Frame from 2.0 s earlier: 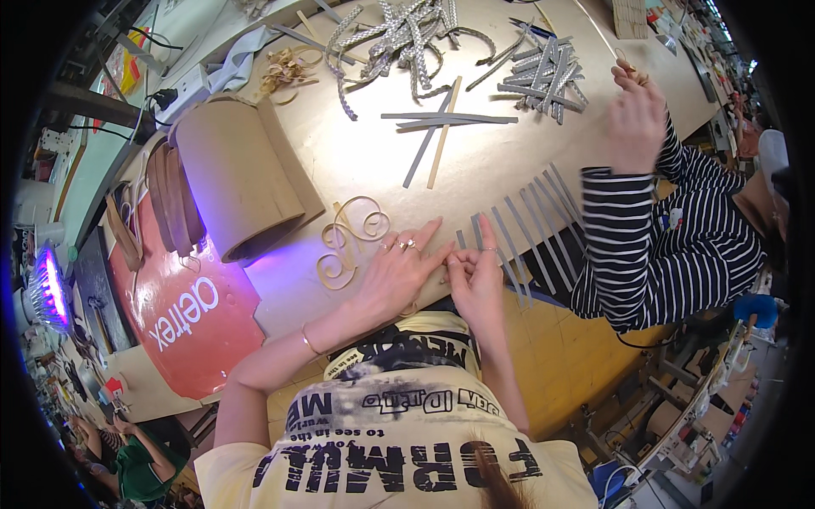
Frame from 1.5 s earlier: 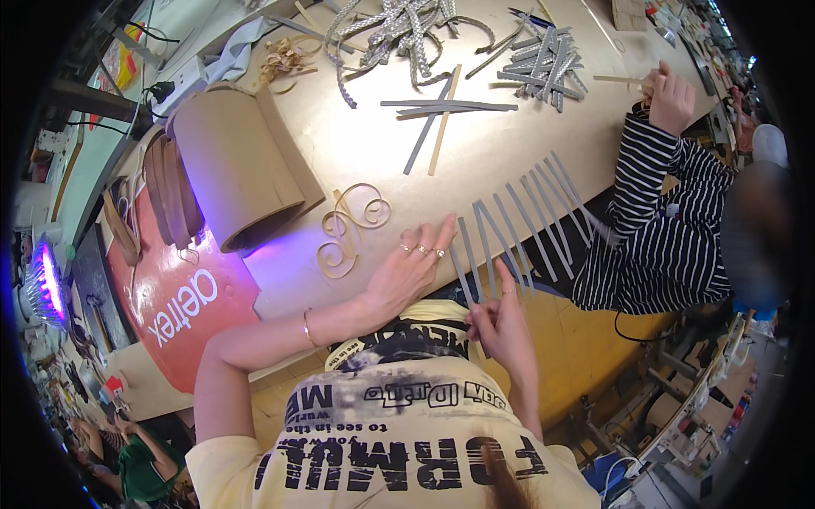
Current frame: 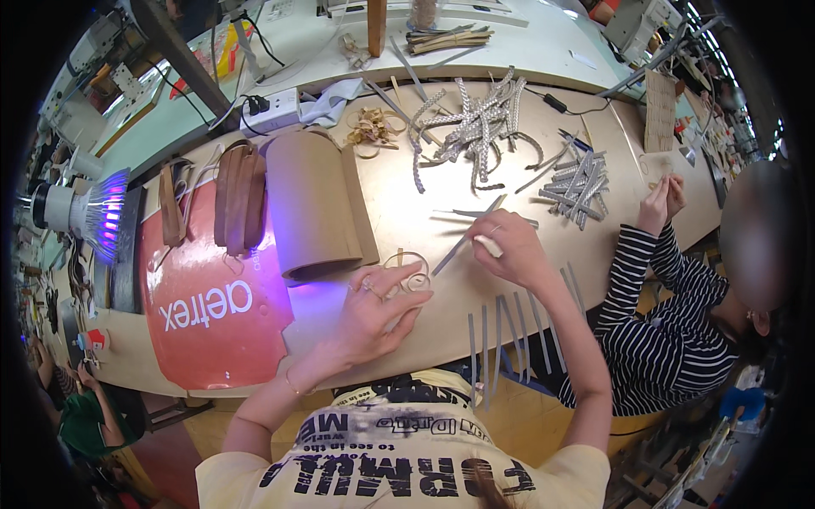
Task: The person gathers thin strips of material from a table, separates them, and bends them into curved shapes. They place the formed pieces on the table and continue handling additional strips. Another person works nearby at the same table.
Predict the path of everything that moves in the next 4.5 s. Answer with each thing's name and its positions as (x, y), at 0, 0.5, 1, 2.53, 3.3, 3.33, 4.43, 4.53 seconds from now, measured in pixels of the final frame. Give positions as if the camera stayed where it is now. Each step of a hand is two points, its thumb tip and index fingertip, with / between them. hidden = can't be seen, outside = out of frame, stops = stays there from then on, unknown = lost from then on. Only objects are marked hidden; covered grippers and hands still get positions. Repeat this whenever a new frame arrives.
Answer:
gray strip with tan backing: (466, 237) (413, 280) stops
gray adhesive strip: (489, 244) (514, 177) (427, 235) (420, 249) (426, 254) (427, 253) (449, 256) (450, 261)
left hand: (409, 310)/(424, 293) (420, 289)/(427, 272) (404, 241)/(407, 226) (407, 275)/(415, 253) (412, 280)/(421, 256) (413, 279)/(421, 255) (431, 277)/(444, 256) (432, 276)/(444, 258)
right hand: (480, 239)/(478, 235) (559, 147)/(549, 142) (429, 236)/(432, 241) (422, 266)/(423, 262) (426, 274)/(427, 265) (426, 273)/(427, 264) (448, 271)/(452, 265) (448, 273)/(452, 267)

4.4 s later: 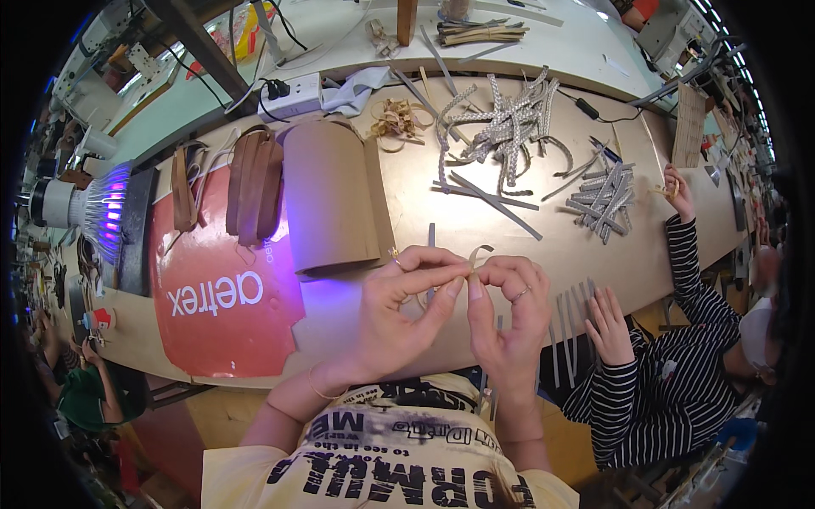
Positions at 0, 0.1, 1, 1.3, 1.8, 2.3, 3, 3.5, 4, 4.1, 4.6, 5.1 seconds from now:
gray adhesive strip: (472, 267) (474, 271) (486, 283) (489, 285) (488, 280) (481, 275) (459, 285) (445, 294) (450, 314) (452, 314) (576, 403) (617, 330)
tan backing paper strip: hidden hidden hidden hidden hidden hidden hidden hidden hidden hidden (437, 309) (403, 245)
left hand: (453, 288)/(467, 267) (454, 287)/(467, 269) (467, 294)/(481, 280) (469, 299)/(482, 283) (468, 300)/(485, 283) (467, 291)/(475, 276) (433, 271)/(439, 259) (413, 273)/(426, 275) (435, 301)/(443, 308) (437, 299)/(446, 307) (340, 239)/(370, 226) (378, 251)/(385, 238)
right hand: (471, 283)/(476, 277) (471, 286)/(475, 279) (483, 297)/(488, 289) (484, 299)/(490, 289) (486, 297)/(490, 289) (480, 293)/(482, 284) (459, 315)/(464, 300) (454, 335)/(451, 310) (438, 345)/(430, 323) (440, 342)/(433, 325) (641, 439)/(641, 438) (621, 325)/(631, 302)

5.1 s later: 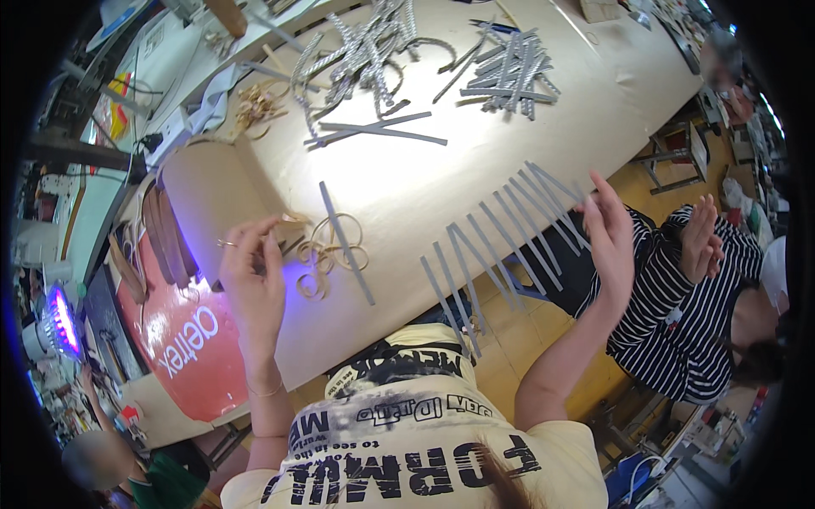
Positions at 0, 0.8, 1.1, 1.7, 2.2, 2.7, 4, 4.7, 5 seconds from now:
gray strip with tan backing: (345, 243) (345, 243) (345, 243) (349, 237) (284, 235) (286, 239) (349, 168) stops
gray adhesive strip: (582, 210) (565, 183) stops
gray strip with tan backing: (368, 127) (368, 127) (368, 127) (368, 127) hidden hidden (359, 143) (324, 212) (323, 190)
left hand: (270, 238)/(272, 223) (289, 243)/(284, 218) (318, 258)/(309, 232) (330, 251)/(327, 218) (260, 256)/(270, 236) (248, 247)/(256, 234) (317, 242)/(305, 215) (294, 238)/(289, 221) (292, 244)/(288, 227)
right hand: (588, 203)/(590, 173) (546, 157)/(584, 154) (554, 151)/(597, 145) (342, 225)/(358, 225) (346, 229)/(314, 229) (324, 252)/(315, 222) (378, 150)/(381, 154) (376, 203)/(379, 197) (386, 146)/(388, 138)

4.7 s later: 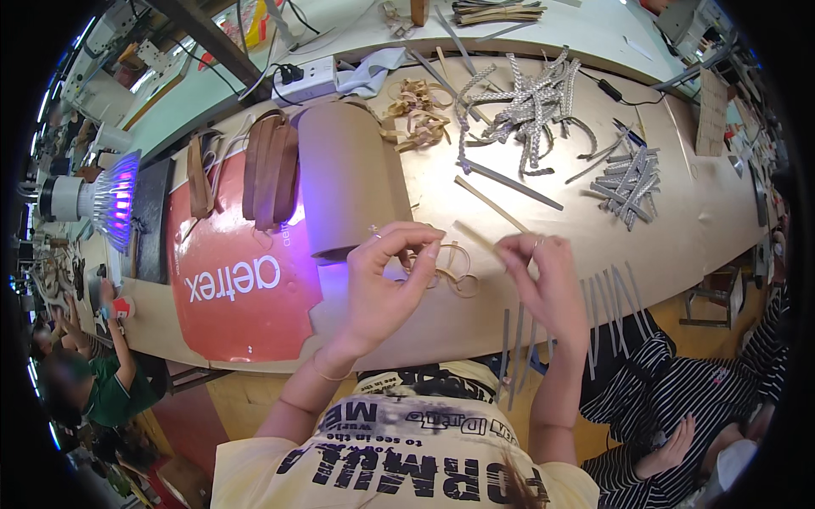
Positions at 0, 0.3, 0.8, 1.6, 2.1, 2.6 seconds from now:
gray strip with tan backing: (490, 247) (502, 230) stops
gray strip with tan backing: (513, 183) (512, 185) (473, 206) (464, 273) (466, 258) (471, 239)
left hand: (432, 248)/(436, 231) (424, 252)/(429, 236) (431, 251)/(432, 222) (433, 280)/(436, 248) (425, 275)/(431, 258) (447, 278)/(452, 262)
right hand: (505, 251)/(507, 246) (516, 200)/(519, 193) (512, 228)/(504, 212) (468, 279)/(471, 278) (486, 257)/(496, 245) (469, 287)/(468, 277)

